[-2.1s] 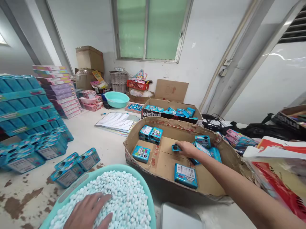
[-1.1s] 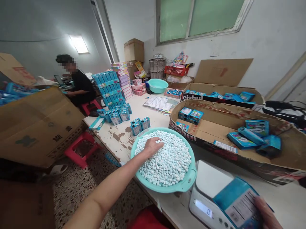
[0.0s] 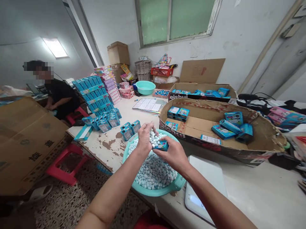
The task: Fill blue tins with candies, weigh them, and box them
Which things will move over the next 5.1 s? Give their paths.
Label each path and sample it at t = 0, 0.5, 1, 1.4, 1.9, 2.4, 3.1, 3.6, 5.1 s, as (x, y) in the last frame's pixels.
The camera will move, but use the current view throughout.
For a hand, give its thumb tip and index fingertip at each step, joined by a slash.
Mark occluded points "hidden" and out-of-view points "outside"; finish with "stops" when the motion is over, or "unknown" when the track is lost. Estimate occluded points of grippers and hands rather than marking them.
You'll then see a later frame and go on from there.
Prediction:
blue candy tin: (160, 146) (163, 145) (164, 146) (179, 149) (173, 151) (164, 144) (167, 143) (166, 145) (211, 163)
left hand: (155, 122)/(152, 128) (159, 122)/(156, 127) (163, 122)/(161, 127) (163, 140)/(162, 138) (157, 130)/(154, 136) (158, 121)/(154, 125) (163, 121)/(161, 126) (165, 122)/(162, 128) (159, 150)/(162, 147)
right hand: (156, 149)/(159, 142) (157, 149)/(160, 141) (157, 148)/(160, 141) (173, 150)/(177, 143) (166, 151)/(171, 145) (157, 147)/(160, 139) (159, 147)/(162, 138) (159, 148)/(162, 141) (201, 131)/(205, 130)

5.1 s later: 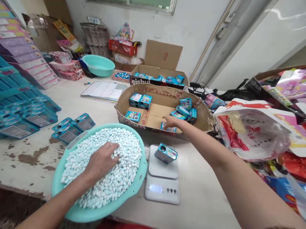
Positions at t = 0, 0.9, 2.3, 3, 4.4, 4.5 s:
blue candy tin: (168, 127) (136, 157) (111, 154) (111, 157) stops
left hand: (115, 152)/(119, 146) (94, 137)/(95, 138) (103, 133)/(102, 136) (90, 126)/(90, 130) (100, 126)/(103, 133) (101, 127)/(104, 133)
right hand: (161, 121)/(164, 119) (130, 162)/(136, 147) (122, 156)/(119, 145) (107, 162)/(111, 151) (110, 162)/(113, 152) (109, 162)/(113, 152)

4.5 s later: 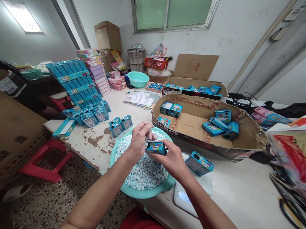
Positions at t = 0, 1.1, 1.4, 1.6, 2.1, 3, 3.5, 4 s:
blue candy tin: (156, 149) (169, 153) (157, 150) (156, 148) (155, 147) (155, 148) (156, 148) (181, 163)
left hand: (153, 123)/(153, 128) (150, 137)/(147, 141) (146, 123)/(143, 128) (150, 123)/(146, 129) (151, 120)/(149, 128) (155, 122)/(150, 126) (156, 122)/(151, 126) (143, 133)/(144, 133)
right hand: (152, 152)/(154, 145) (167, 152)/(171, 146) (154, 153)/(158, 147) (153, 153)/(155, 146) (152, 150)/(154, 143) (150, 151)/(153, 143) (151, 152)/(154, 145) (183, 167)/(186, 155)

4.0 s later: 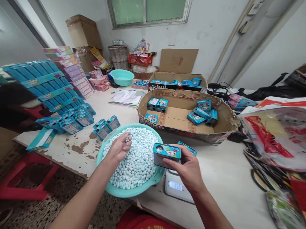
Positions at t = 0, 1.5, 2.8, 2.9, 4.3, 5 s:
blue candy tin: (167, 155) (187, 151) (157, 142) (156, 142) (188, 157) (189, 158)
left hand: (128, 132)/(129, 132) (141, 137)/(141, 140) (149, 136)/(147, 136) (150, 138)/(148, 136) (152, 143)/(151, 142) (186, 161)/(192, 151)
right hand: (165, 159)/(169, 147) (208, 177)/(222, 170) (155, 144)/(155, 137) (156, 145)/(156, 138) (253, 192)/(263, 192) (245, 191)/(253, 189)

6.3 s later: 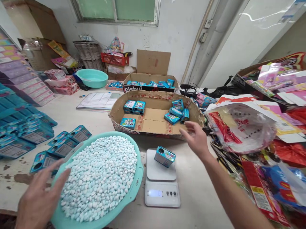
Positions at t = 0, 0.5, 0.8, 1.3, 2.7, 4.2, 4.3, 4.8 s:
blue candy tin: (164, 156) (164, 156) (164, 156) (164, 156) (164, 156) (165, 152) (157, 146) outside
blue candy tin: (172, 118) (171, 117) (174, 120) (175, 117) (205, 189) (207, 192) (208, 192) (203, 189)
right hand: (179, 130)/(183, 124) (168, 121)/(170, 116) (170, 123)/(170, 115) (177, 117)/(180, 112) (210, 183)/(211, 177) (209, 188)/(215, 178) (209, 188)/(215, 179) (198, 188)/(206, 182)

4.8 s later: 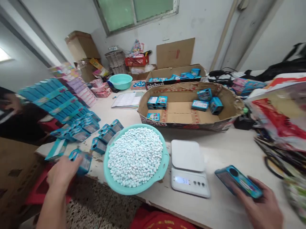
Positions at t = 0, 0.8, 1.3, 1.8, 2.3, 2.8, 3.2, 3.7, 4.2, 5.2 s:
blue candy tin: (81, 162) (87, 155) stops
blue candy tin: (238, 183) (211, 163) (155, 160) (138, 150) (139, 148) (140, 148) (141, 146) (142, 146) (146, 146) (138, 147)
left hand: (86, 153)/(75, 159) (130, 140)/(129, 135) (138, 137)/(136, 140) (122, 122)/(124, 127) (129, 122)/(127, 124) (129, 118)/(131, 128) (128, 118)/(131, 127) (132, 120)/(134, 126) (128, 120)/(131, 123) (123, 121)/(125, 124)
right hand: (230, 180)/(243, 177) (210, 156)/(212, 155) (149, 153)/(154, 148) (132, 150)/(136, 144) (134, 149)/(138, 141) (134, 150)/(138, 141) (135, 149)/(139, 140) (137, 150)/(140, 142) (141, 149)/(145, 140) (135, 151)/(137, 143)

